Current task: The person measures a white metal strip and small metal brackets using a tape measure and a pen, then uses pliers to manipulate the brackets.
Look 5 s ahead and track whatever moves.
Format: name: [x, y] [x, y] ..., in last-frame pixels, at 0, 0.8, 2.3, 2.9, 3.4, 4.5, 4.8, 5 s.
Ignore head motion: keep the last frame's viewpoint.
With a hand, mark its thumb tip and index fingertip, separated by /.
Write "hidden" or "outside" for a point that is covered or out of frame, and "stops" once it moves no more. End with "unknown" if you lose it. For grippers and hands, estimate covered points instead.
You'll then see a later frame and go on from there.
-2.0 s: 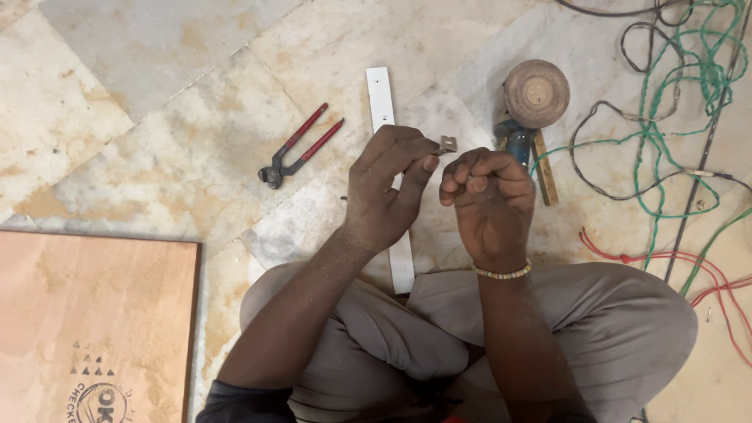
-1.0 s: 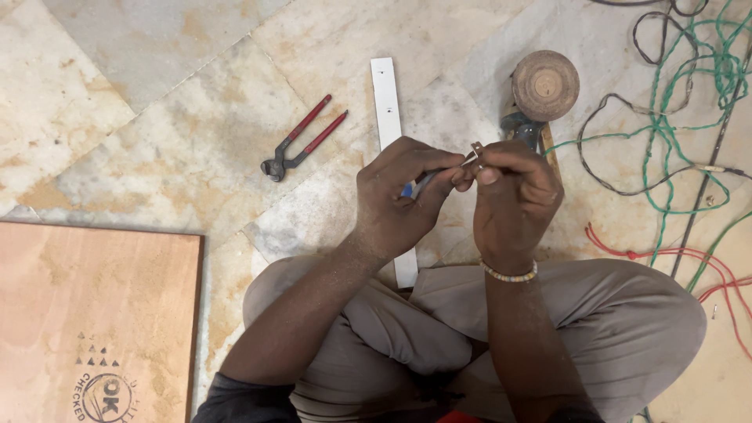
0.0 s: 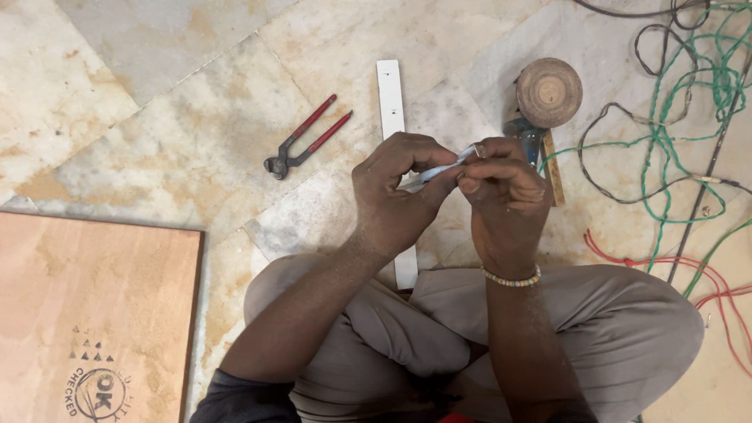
blue tape measure: [437, 173] [463, 162] [482, 165] [455, 163] [440, 192] [433, 148] stops
left hand: [461, 170]/[448, 159] [459, 173]/[462, 153] [452, 175]/[470, 167] [454, 165]/[457, 144] [446, 172]/[437, 140] [428, 159]/[431, 139] [426, 154]/[428, 147] [429, 147]/[425, 148]
right hand: [461, 182]/[470, 176] [474, 177]/[478, 162] [479, 177]/[494, 170] [467, 172]/[481, 144] [449, 184]/[455, 151] [450, 156]/[455, 141] [447, 157]/[450, 140] [446, 157]/[449, 138]

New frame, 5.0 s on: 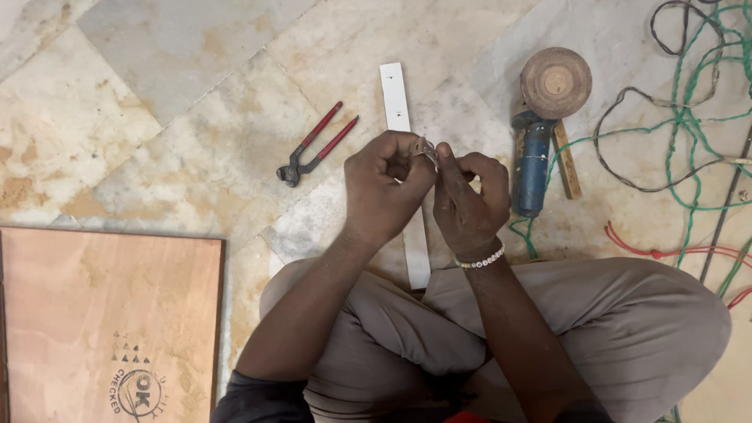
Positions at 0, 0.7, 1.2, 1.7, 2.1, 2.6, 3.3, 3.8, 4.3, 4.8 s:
blue tape measure: [427, 152] [452, 182] [419, 184] [434, 163] [419, 198] [434, 154] [456, 162] [459, 189] [474, 116] [387, 180]
left hand: [427, 153]/[424, 154] [435, 166]/[434, 147] [422, 153]/[421, 146] [434, 157]/[433, 151] [432, 151]/[428, 147] [432, 155]/[428, 152] [439, 162]/[443, 152] [471, 209]/[474, 149] [444, 175]/[446, 131] [439, 180]/[454, 126]
right hand: [447, 161]/[442, 143] [435, 165]/[444, 143] [415, 182]/[434, 154] [439, 163]/[443, 159] [436, 157]/[443, 149] [433, 160]/[444, 157] [449, 162]/[453, 150] [493, 181]/[502, 167] [513, 153]/[515, 133] [485, 152]/[504, 133]

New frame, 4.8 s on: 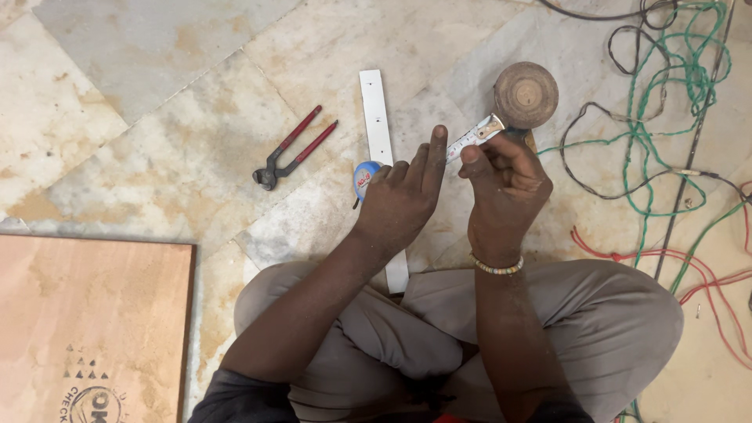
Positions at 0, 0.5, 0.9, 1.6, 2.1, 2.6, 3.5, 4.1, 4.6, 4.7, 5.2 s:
blue tape measure: [369, 180] [458, 149] [445, 148] [285, 99] [286, 98] [302, 108] [395, 141] [402, 173] [403, 174] [408, 173] [416, 160]
red-handled pincers: [291, 152] [291, 152] [291, 152] [291, 152] hidden hidden [460, 214] [470, 217] [472, 212] stops
left hand: [419, 182]/[435, 128] [437, 182]/[447, 141] [432, 172]/[437, 130] [297, 105]/[282, 67] [294, 103]/[284, 65] [311, 119]/[303, 71] [402, 147]/[402, 126] [408, 176]/[429, 147] [400, 181]/[432, 148] [399, 182]/[433, 150] [406, 171]/[430, 145]
right hand: [466, 152]/[482, 136] [468, 152]/[475, 143] [461, 155]/[483, 127] [282, 160]/[292, 151] [340, 188]/[343, 170] [340, 153]/[335, 151] [491, 266]/[447, 243] [521, 266]/[473, 246] [522, 261]/[489, 246] [518, 263]/[484, 246] [489, 261]/[483, 244]

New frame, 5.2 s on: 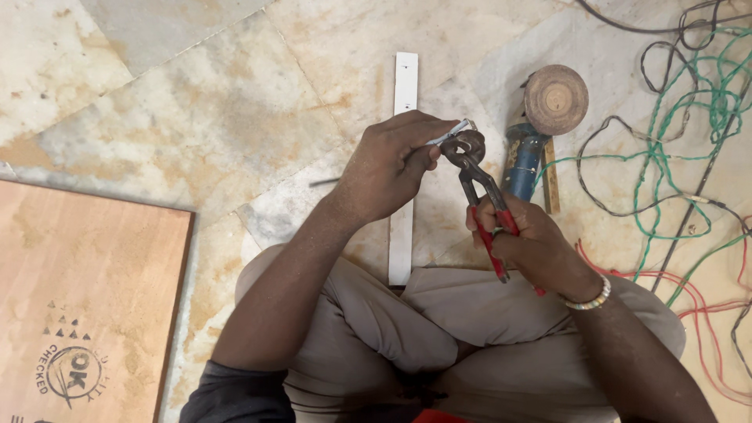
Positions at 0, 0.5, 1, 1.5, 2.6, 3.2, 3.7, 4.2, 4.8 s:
blue tape measure: [444, 136] [431, 114] [410, 107] [419, 90] [379, 82] [375, 93] [376, 122] [377, 143] [377, 143]
red-handled pincers: [484, 197] [479, 216] [480, 186] [451, 180] stops
small metal nail: hidden hidden hidden hidden hidden hidden hidden [582, 170] [496, 186]
left hand: [432, 148]/[462, 122] [418, 124]/[433, 116] [401, 116]/[412, 104] [403, 111]/[407, 91] [384, 93]/[381, 73] [379, 98]/[380, 86] [374, 132]/[383, 128] [525, 192]/[530, 165] [491, 179]/[487, 180]
right hand: [498, 249]/[495, 232] [504, 273]/[510, 252] [472, 200]/[475, 200] [422, 183]/[429, 173] [385, 189]/[394, 183] [392, 192]/[392, 186] [550, 172]/[545, 175] [624, 188]/[617, 192] [498, 187]/[511, 158]

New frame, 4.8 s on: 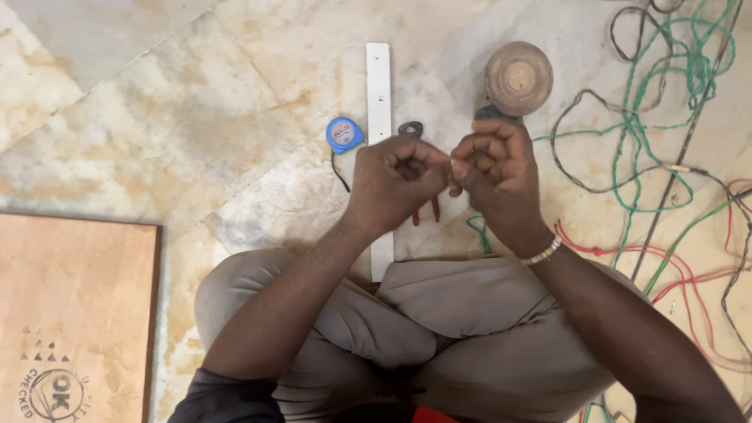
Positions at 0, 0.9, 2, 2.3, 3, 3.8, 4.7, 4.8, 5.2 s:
red-handled pincers: [417, 159] [454, 188] [454, 220] [459, 216] [457, 220] [468, 210] [469, 211] [467, 211] [463, 210]
small metal nail: [451, 172] [410, 129] [411, 168] [420, 164] [415, 174] [438, 157] [458, 167] stops
left hand: [444, 166]/[441, 167] [400, 125]/[403, 126] [400, 164]/[405, 164] [406, 160]/[409, 161] [404, 174]/[408, 173] [413, 168]/[423, 155] [437, 175]/[435, 150] stops
right hand: [455, 172]/[467, 142] [467, 221]/[452, 204] [474, 257]/[444, 236] [480, 253]/[450, 230] [478, 263]/[462, 240] [479, 254]/[485, 234] [475, 254]/[486, 240] [475, 256]/[483, 241] [472, 256]/[478, 237]

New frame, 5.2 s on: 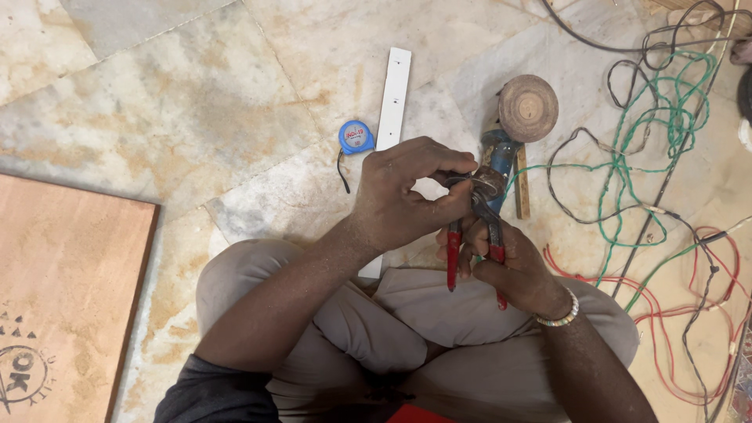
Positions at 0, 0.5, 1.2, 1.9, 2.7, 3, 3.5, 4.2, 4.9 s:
red-handled pincers: [476, 223] [475, 222] [478, 217] [483, 215] [504, 206] [507, 204] [506, 201] stops
small metal nail: [479, 181] [478, 182] [470, 171] [455, 193] [455, 193] [454, 188] [451, 183] [452, 179] [453, 172]
left hand: [469, 186]/[472, 161] [466, 185]/[472, 163] [459, 169]/[467, 160] [449, 193]/[457, 184] [448, 193]/[442, 186] [446, 190]/[440, 185] [445, 185]/[437, 181] [443, 182]/[437, 180] [448, 174]/[441, 171]
right hand: [477, 269]/[486, 252] [478, 272]/[485, 257] [478, 266]/[478, 244] [500, 248]/[485, 213] [515, 238]/[503, 200] [513, 246]/[505, 202] [521, 238]/[506, 208] stops

